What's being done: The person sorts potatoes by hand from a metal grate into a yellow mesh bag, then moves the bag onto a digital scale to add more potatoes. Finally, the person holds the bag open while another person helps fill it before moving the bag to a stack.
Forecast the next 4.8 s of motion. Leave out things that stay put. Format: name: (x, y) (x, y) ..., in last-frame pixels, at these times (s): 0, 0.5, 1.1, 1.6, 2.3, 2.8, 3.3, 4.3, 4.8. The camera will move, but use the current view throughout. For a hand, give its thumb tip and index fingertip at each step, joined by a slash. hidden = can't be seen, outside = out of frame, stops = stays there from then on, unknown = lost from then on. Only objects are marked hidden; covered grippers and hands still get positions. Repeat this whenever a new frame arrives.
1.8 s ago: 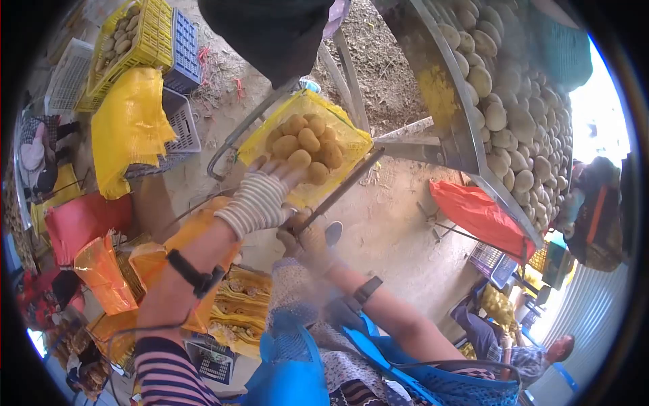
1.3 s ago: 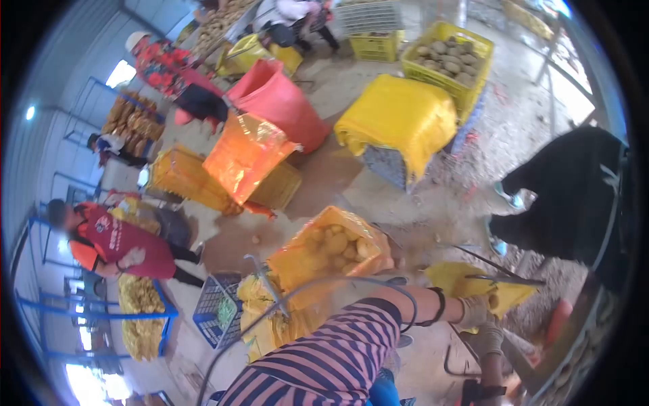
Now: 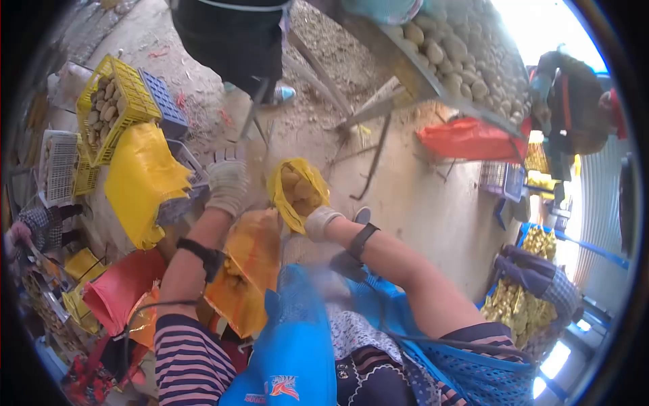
yellow mesh bag of potatoes: (299, 191) (391, 233) (490, 271) (545, 264) (547, 221) (540, 215) (543, 212) (543, 216) (547, 210)
metal bag stand: (304, 142) (328, 156) hidden hidden hidden hidden hidden hidden hidden
left hand: (245, 178)/(242, 158) (367, 219)/(365, 213) (484, 255)/(485, 254) (551, 251)/(551, 250) (549, 210)/(548, 210) (549, 206)/(548, 205) (551, 201)/(550, 200) stops
right hand: (301, 227)/(294, 219) (400, 281)/(399, 279) (496, 297)/(492, 296) (549, 278)/(546, 280) (551, 233)/(548, 236) (541, 209)/(539, 209) (546, 212)/(545, 207) (546, 218)/(544, 218) (546, 207)/(543, 204)

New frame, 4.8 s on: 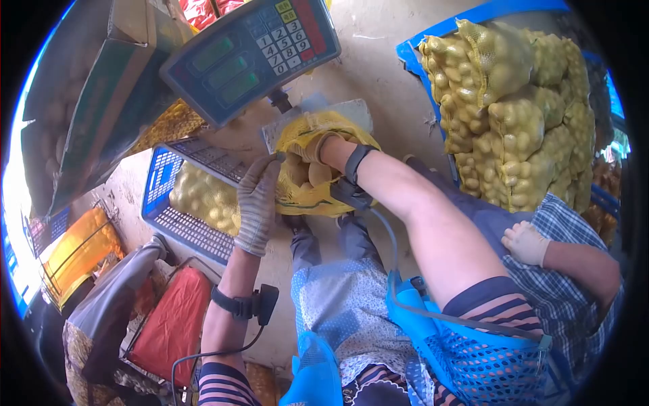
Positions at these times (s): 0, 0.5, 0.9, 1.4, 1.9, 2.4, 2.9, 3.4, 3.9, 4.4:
yellow mesh bag of potatoes: (312, 165) (315, 158) (320, 153) (320, 159) stops
pale oval potato: hidden (377, 136) (478, 171) (485, 178) (487, 222) (477, 239) (335, 272) (301, 280) (424, 325) (523, 302)
pale oval potato: hidden (364, 176) (448, 205) (451, 202) (456, 256) (445, 272) (320, 310) (295, 321) (388, 367) (479, 356)
small tan potato: hidden hidden hidden hidden hidden hidden hidden hidden (481, 293) (509, 358)
left hand: (275, 165)/(281, 155) (283, 158)/(282, 147) (294, 171)/(287, 150) (401, 215)/(403, 156) (486, 241)/(479, 192) (471, 256)/(472, 216) (326, 290)/(336, 239) (292, 311)/(285, 242) (411, 362)/(419, 274) (509, 344)/(526, 255)
right hand: (296, 170)/(293, 153) (364, 162)/(357, 134) (518, 178)/(457, 153) (515, 185)/(470, 164) (529, 205)/(474, 216) (504, 233)/(473, 238) (351, 189)/(352, 186) (325, 172)/(327, 149) (508, 301)/(492, 250) (506, 353)/(531, 318)

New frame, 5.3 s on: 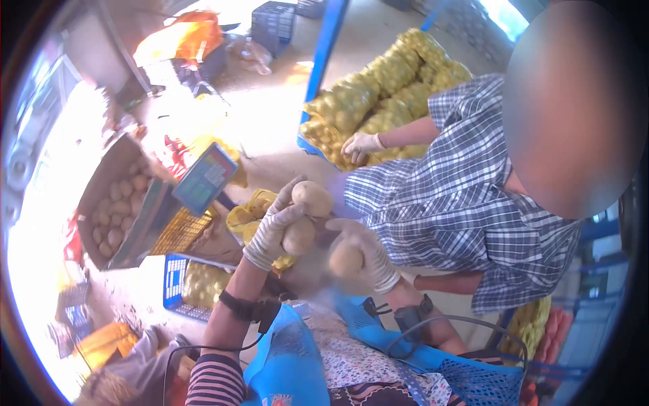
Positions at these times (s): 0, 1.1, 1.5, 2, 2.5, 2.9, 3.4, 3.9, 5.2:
pale oval potato: (311, 198) outside (205, 387) (199, 333) (232, 301) (234, 270) (245, 252) (244, 279) (213, 393)
pale oval potato: (299, 235) outside (235, 403) (228, 350) (250, 333) (248, 311) (254, 290) (245, 315) outside
small tan potato: (346, 259) (261, 386) (234, 361) (233, 328) (278, 319) (273, 315) (276, 299) hidden outside
left hand: (302, 208)/(305, 179) outside/(250, 393) (197, 399)/(204, 379) (189, 344)/(201, 326) (242, 315)/(220, 289) (240, 284)/(224, 258) (248, 262)/(238, 239) (239, 286)/(240, 266) outside
right hand: (341, 241)/(329, 226) (270, 393)/(251, 372) (235, 370)/(225, 350) (237, 326)/(226, 318) (264, 318)/(248, 292) (256, 295)/(246, 263) (263, 275)/(256, 245) (252, 295)/(244, 263) (223, 404)/(210, 391)

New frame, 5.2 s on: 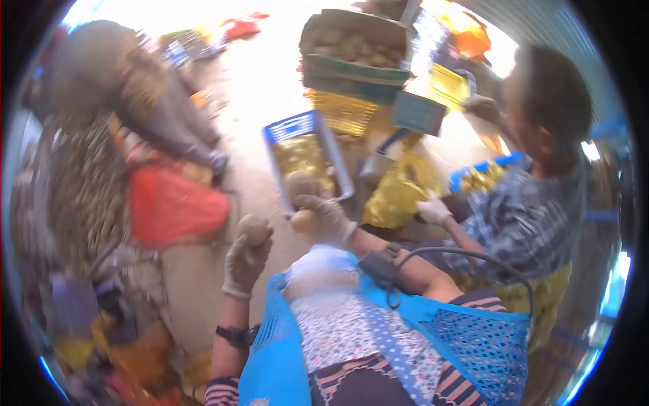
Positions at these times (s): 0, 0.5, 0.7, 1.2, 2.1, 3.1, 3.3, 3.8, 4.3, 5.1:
pale oval potato: (302, 187) (236, 252) (224, 284) (202, 369) outside hidden hidden hidden hidden hidden
pale oval potato: (253, 228) (216, 292) (226, 332) (245, 394) hidden (107, 330) (107, 329) (86, 305) (86, 272) (84, 287)
small tan potato: (303, 220) (263, 272) (256, 298) (224, 360) hidden (111, 314) (100, 313) (83, 283) (82, 247) (79, 269)
knobbly potato: hidden hidden hidden hidden hidden (84, 202) (84, 202) (84, 202) (84, 202) (72, 215)
left hand: (244, 234)/(252, 218) (206, 308)/(213, 283) (216, 346)/(218, 323) (239, 404)/(230, 392) outside (93, 324)/(100, 317) (91, 315)/(96, 308) (73, 285)/(83, 275) (74, 246)/(89, 242) (76, 277)/(78, 259)
right hand: (300, 200)/(296, 184) (245, 259)/(231, 236) (240, 294)/(212, 269) (199, 370)/(191, 365) outside (104, 305)/(108, 310) (101, 321)/(96, 299) (93, 298)/(77, 266) (87, 257)/(87, 237) (70, 199)/(73, 216)

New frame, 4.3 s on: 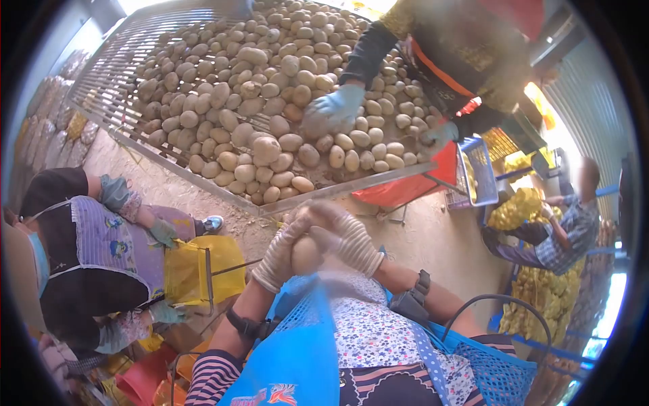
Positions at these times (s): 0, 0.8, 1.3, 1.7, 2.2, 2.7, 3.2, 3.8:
pale oval potato: (305, 255) (242, 268) (204, 310) (199, 285) hidden hidden hidden hidden
small tan potato: (304, 216) (230, 238) (186, 289) (186, 270) hidden hidden hidden hidden
knobbly potato: (266, 149) (255, 159) (202, 281) (201, 263) hidden hidden hidden hidden
oval tan potato: hidden hidden hidden hidden hidden (260, 126) (206, 245) hidden
long brown potato: hidden hidden hidden (246, 149) (263, 142) (304, 119) (223, 237) hidden
left hand: (302, 212)/(321, 214) (214, 248)/(234, 223) (185, 293)/(197, 274) (179, 279)/(189, 268) (230, 163)/(219, 149) (245, 120)/(272, 123) (198, 244)/(219, 229) (259, 156)/(260, 140)
right hand: (314, 233)/(315, 206) (262, 137)/(247, 160) (205, 277)/(204, 268) (259, 181)/(255, 172) (277, 154)/(263, 134) (308, 108)/(291, 124) (234, 250)/(215, 223) (300, 164)/(285, 159)

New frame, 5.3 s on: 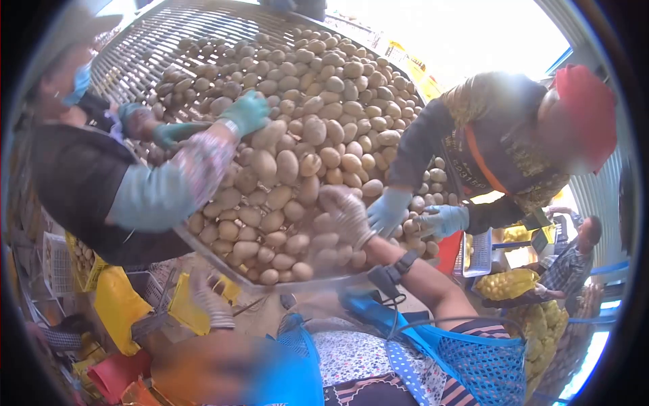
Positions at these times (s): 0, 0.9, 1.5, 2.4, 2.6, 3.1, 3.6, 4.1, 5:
large pale potato: hidden (268, 179) (198, 270) hidden hidden hidden hidden hidden hidden
large lumpy potato: hidden (263, 134) (238, 235) hidden hidden hidden hidden hidden hidden
large oval potato: hidden hidden hidden hidden (262, 195) (306, 185) (251, 254) hidden hidden
tan potato: hidden hidden hidden hidden hidden (387, 135) (281, 243) hidden hidden
blemished round potato: hidden hidden hidden hidden hidden hidden (287, 204) (287, 204) (370, 185)
left hand: (204, 270)/(204, 265) (246, 173)/(275, 167) (214, 288)/(175, 250) (255, 235)/(239, 210) (269, 212)/(267, 184) (300, 170)/(314, 179) (261, 253)/(275, 232) (169, 288)/(179, 282) (308, 174)/(336, 172)
right hand: (320, 205)/(318, 194) (272, 144)/(267, 122) (249, 239)/(234, 219) (406, 154)/(416, 128) (466, 123)/(472, 114) (390, 139)/(389, 129) (280, 237)/(284, 240) (324, 218)/(319, 204) (378, 166)/(362, 175)

